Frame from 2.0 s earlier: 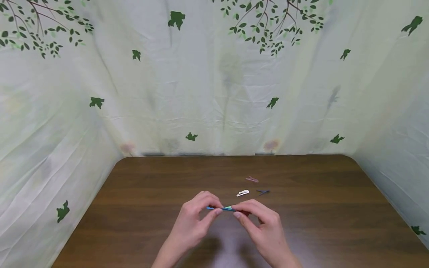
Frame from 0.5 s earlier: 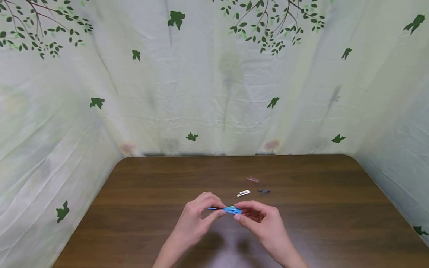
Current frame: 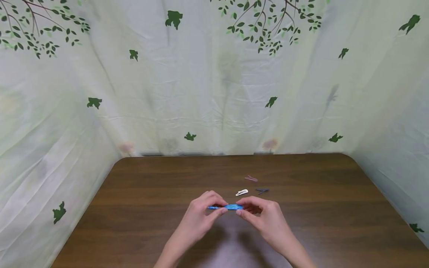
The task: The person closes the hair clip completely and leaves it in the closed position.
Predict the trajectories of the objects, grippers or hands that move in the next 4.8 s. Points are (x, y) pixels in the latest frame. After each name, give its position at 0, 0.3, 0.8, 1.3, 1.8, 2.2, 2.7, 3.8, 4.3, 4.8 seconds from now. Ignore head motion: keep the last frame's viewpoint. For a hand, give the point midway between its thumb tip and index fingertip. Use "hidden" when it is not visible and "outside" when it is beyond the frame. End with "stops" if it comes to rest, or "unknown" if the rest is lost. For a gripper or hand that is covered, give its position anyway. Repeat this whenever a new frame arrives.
blue snap hair clip: (234, 207) (237, 204) (243, 203) (249, 202) (249, 203) (250, 204) stops
left hand: (223, 209) (225, 206) (231, 204) (237, 203) (237, 204) (238, 205) (238, 207) (229, 195) stops
right hand: (230, 208) (233, 206) (239, 205) (245, 204) (245, 204) (246, 205) (247, 207) (242, 192) (239, 190) (238, 191)

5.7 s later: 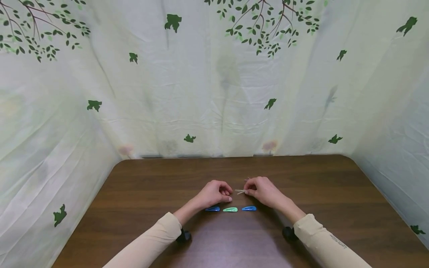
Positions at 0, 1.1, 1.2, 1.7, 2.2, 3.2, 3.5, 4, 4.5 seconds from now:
white snap hair clip: (241, 191) (238, 187) (237, 188) (234, 192) (234, 200) (229, 214) stops
left hand: (225, 196) (221, 192) (220, 193) (217, 196) (216, 206) (218, 216) (217, 216) (217, 219) (219, 219)
right hand: (239, 192) (235, 189) (235, 190) (233, 194) (234, 201) (228, 215) stops

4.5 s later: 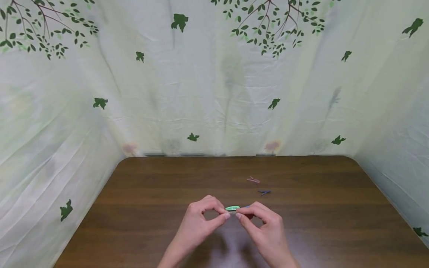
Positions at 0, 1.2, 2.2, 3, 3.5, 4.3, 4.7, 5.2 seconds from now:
white snap hair clip: (233, 212) (232, 212) (222, 216) (216, 217) stops
left hand: (222, 216) (222, 213) (209, 217) (204, 219) (203, 220) (202, 220) (200, 213) (207, 199)
right hand: (230, 214) (228, 215) (219, 218) (214, 220) (214, 220) (213, 221) (216, 218) (230, 210)

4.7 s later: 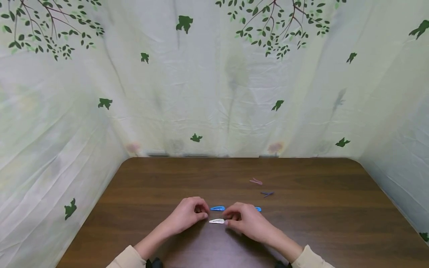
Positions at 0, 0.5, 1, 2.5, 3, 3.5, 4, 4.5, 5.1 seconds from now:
pink snap hair clip: (256, 181) (256, 181) (256, 181) (256, 181) (256, 182) (257, 181) (255, 181) (250, 182) (244, 183)
left hand: (202, 214) (210, 200) (216, 192) (234, 181) (234, 181) (232, 181) (226, 181) (222, 182) (220, 184)
right hand: (218, 219) (233, 211) (254, 199) (253, 182) (252, 182) (252, 181) (251, 181) (247, 181) (241, 183)

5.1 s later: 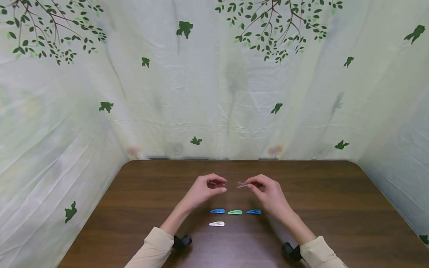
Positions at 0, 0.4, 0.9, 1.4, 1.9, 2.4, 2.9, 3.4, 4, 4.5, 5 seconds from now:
pink snap hair clip: (243, 185) (241, 188) (240, 198) (242, 205) (238, 211) (234, 213) (232, 212) (234, 213) stops
left hand: (220, 186) (217, 189) (217, 203) (218, 209) (222, 213) stops
right hand: (240, 185) (238, 188) (238, 198) (240, 206) (235, 212) (231, 216) stops

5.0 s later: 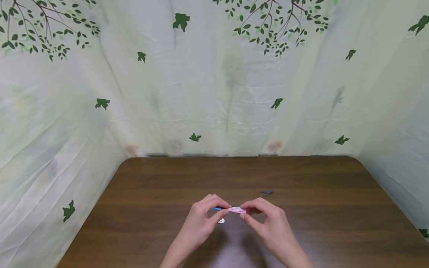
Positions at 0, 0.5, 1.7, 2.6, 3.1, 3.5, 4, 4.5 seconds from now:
pink snap hair clip: (237, 211) (237, 212) (237, 215) (236, 218) stops
left hand: (225, 211) (224, 212) (224, 216) (224, 220) (225, 216) (230, 203) (236, 196) (243, 194)
right hand: (233, 213) (234, 213) (235, 217) (235, 219) (234, 219) (243, 212) (261, 204) (271, 195)

